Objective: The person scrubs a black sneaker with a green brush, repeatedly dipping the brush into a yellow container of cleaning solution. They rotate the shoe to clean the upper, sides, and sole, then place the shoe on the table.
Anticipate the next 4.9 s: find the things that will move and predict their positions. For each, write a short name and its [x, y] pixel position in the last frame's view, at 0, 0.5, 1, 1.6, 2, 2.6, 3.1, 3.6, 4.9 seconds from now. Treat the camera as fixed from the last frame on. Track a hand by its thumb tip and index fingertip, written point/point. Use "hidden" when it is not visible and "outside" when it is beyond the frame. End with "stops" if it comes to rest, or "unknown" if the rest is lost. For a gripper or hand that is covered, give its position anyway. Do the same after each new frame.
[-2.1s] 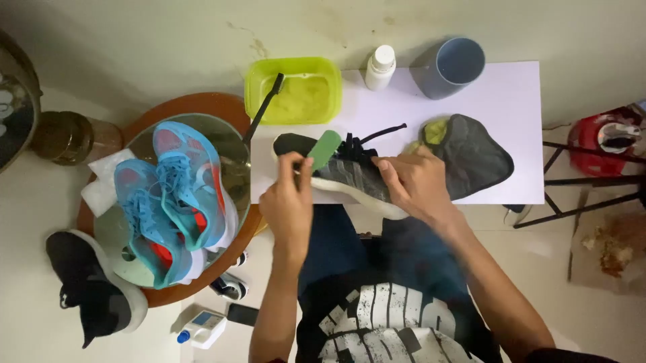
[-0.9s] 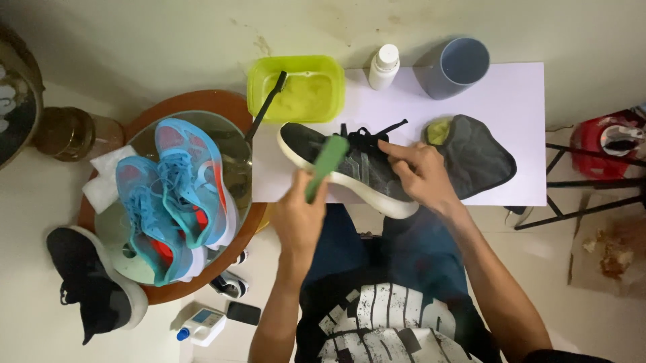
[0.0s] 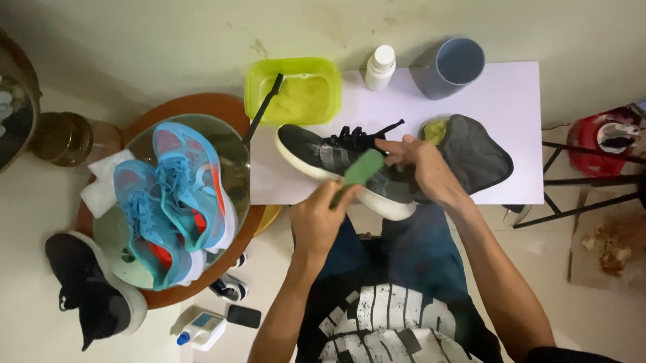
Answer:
green scrubbing brush: [358, 173] [377, 183] [358, 176] [368, 178] [340, 162] [309, 104] [301, 92] [371, 176] [399, 175]
left hand: [360, 190]/[340, 200] [377, 198]/[361, 202] [344, 181]/[341, 173] [352, 178]/[345, 182] [321, 165]/[316, 168] [289, 109]/[298, 101] [279, 97]/[289, 92] [355, 175]/[356, 170] [384, 172]/[382, 172]
right hand: [412, 136]/[379, 139] [411, 129]/[374, 140] [415, 127]/[377, 144] [415, 125]/[374, 143] [419, 122]/[377, 143] [404, 137]/[371, 151] [401, 135]/[372, 150] [409, 118]/[364, 146] [404, 114]/[361, 144]

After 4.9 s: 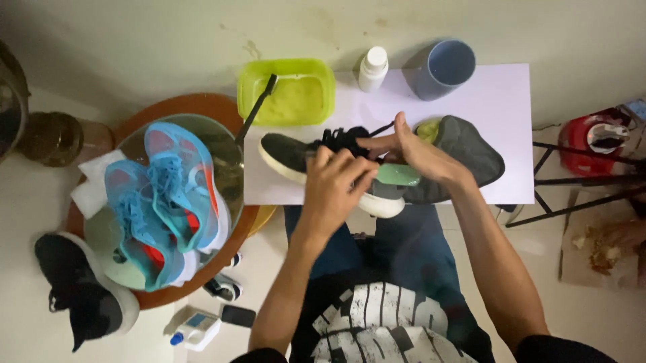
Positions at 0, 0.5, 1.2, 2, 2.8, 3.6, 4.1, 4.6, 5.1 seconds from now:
green scrubbing brush: [391, 174] [384, 177] [348, 187] [344, 174] [304, 162] [354, 169] [354, 186] [342, 180] [357, 184]
left hand: [375, 171]/[374, 172] [364, 173]/[360, 173] [335, 197]/[332, 188] [330, 184]/[325, 178] [301, 176]/[293, 184] [347, 183]/[334, 187] [347, 202]/[334, 204] [324, 177]/[327, 177] [354, 179]/[339, 177]
right hand: [395, 114]/[354, 143] [386, 115]/[347, 147] [401, 119]/[361, 144] [393, 121]/[357, 156] [409, 109]/[365, 153] [407, 114]/[363, 155] [398, 115]/[368, 156] [373, 124]/[370, 159] [382, 117]/[374, 146]

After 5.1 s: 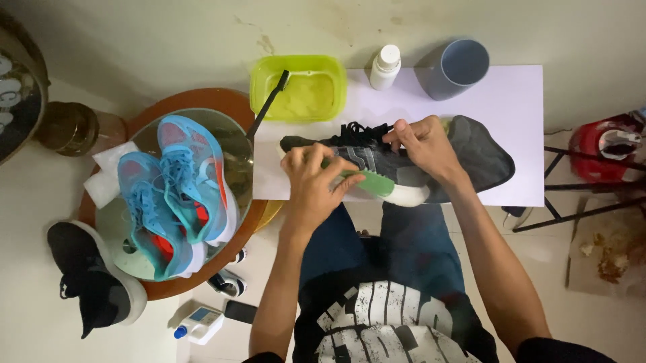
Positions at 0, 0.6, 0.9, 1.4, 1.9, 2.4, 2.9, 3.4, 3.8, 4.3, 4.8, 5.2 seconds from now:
black sneaker with white sole: [355, 164] [355, 164] [358, 162] [364, 155] [364, 156] [360, 164] [358, 175] [352, 171] [357, 165] [356, 163] [382, 194] [373, 193]
green scrubbing brush: [367, 180] [367, 180] [327, 154] [350, 161] [366, 180] [369, 167] [373, 187] [351, 184] [329, 168] [376, 183] [375, 199] [355, 180]
left hand: [364, 176]/[349, 173] [361, 175]/[351, 170] [320, 157]/[301, 156] [345, 179]/[337, 181] [359, 195]/[352, 200] [361, 181]/[353, 177] [354, 198]/[356, 198] [339, 197]/[339, 200] [318, 184]/[315, 179] [362, 195]/[359, 187] [355, 204]/[358, 198] [335, 196]/[345, 184]
right hand: [393, 114]/[384, 143] [393, 121]/[394, 157] [395, 176]/[402, 133] [407, 176]/[425, 125] [414, 168]/[422, 130] [404, 189]/[426, 140] [400, 202]/[432, 145] [398, 194]/[421, 141] [402, 184]/[432, 134] [387, 196]/[442, 131] [406, 208]/[452, 144] [374, 240]/[412, 140]

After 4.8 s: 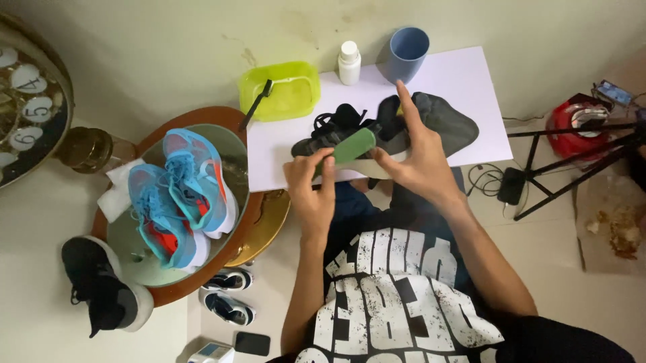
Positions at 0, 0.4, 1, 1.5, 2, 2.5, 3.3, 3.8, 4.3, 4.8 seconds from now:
green scrubbing brush: [348, 149] [329, 136] [311, 149] [325, 149] [361, 157] [339, 154] [349, 156] [347, 151] [331, 152] [327, 150]
left hand: [332, 157]/[334, 150] [314, 152]/[322, 143] [292, 149]/[301, 145] [304, 146]/[313, 144] [340, 148]/[344, 145] [312, 147]/[315, 147] [329, 142]/[330, 145] [325, 140]/[328, 143] [313, 144]/[316, 147] [312, 147]/[315, 150]
right hand: [377, 154]/[400, 85] [354, 188]/[366, 84] [354, 194]/[376, 75] [351, 197]/[377, 79] [348, 200]/[367, 85] [349, 203]/[372, 87] [350, 201]/[372, 84] [358, 200]/[377, 87] [359, 197]/[382, 86] [352, 205]/[381, 90]

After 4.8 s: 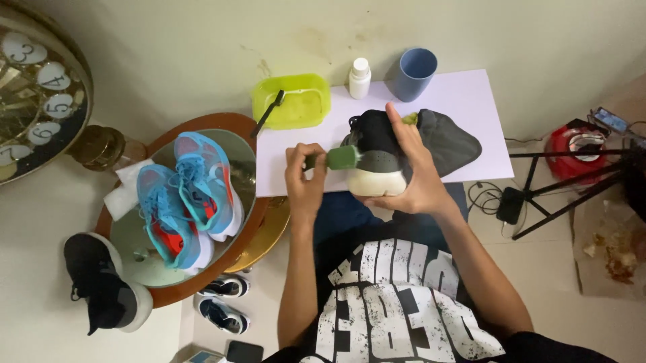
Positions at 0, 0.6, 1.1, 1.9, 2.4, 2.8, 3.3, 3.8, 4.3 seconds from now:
green scrubbing brush: [337, 158] [359, 175] [356, 165] [351, 162] [357, 170] [375, 175] [366, 164] [366, 171] [354, 169]
left hand: [322, 155]/[326, 158] [341, 165]/[346, 168] [343, 155]/[345, 169] [339, 148]/[340, 167] [346, 153]/[341, 166] [364, 151]/[354, 169] [352, 141]/[344, 167] [353, 148]/[350, 172] [345, 149]/[338, 169]
right hand: [361, 212]/[393, 103] [372, 216]/[396, 116] [367, 216]/[389, 117] [375, 214]/[396, 120] [370, 218]/[381, 137] [366, 217]/[375, 152] [369, 215]/[389, 144] [371, 212]/[390, 140] [373, 211]/[391, 137]

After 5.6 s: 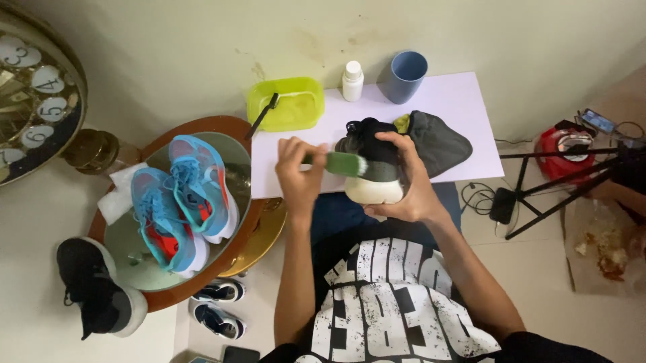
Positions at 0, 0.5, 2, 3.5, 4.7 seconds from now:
black sneaker with white sole: [373, 161] [372, 163] [368, 169] stops
green scrubbing brush: [339, 163] [353, 171] [348, 177] [361, 196] [299, 104]
left hand: [324, 144]/[320, 162] [342, 149]/[330, 164] [334, 153]/[323, 175] [344, 166]/[331, 189] [292, 118]/[287, 109]
right hand: [361, 211]/[382, 135] [365, 216]/[383, 135] [361, 222]/[377, 147] [349, 221]/[366, 147] [359, 218]/[387, 143]

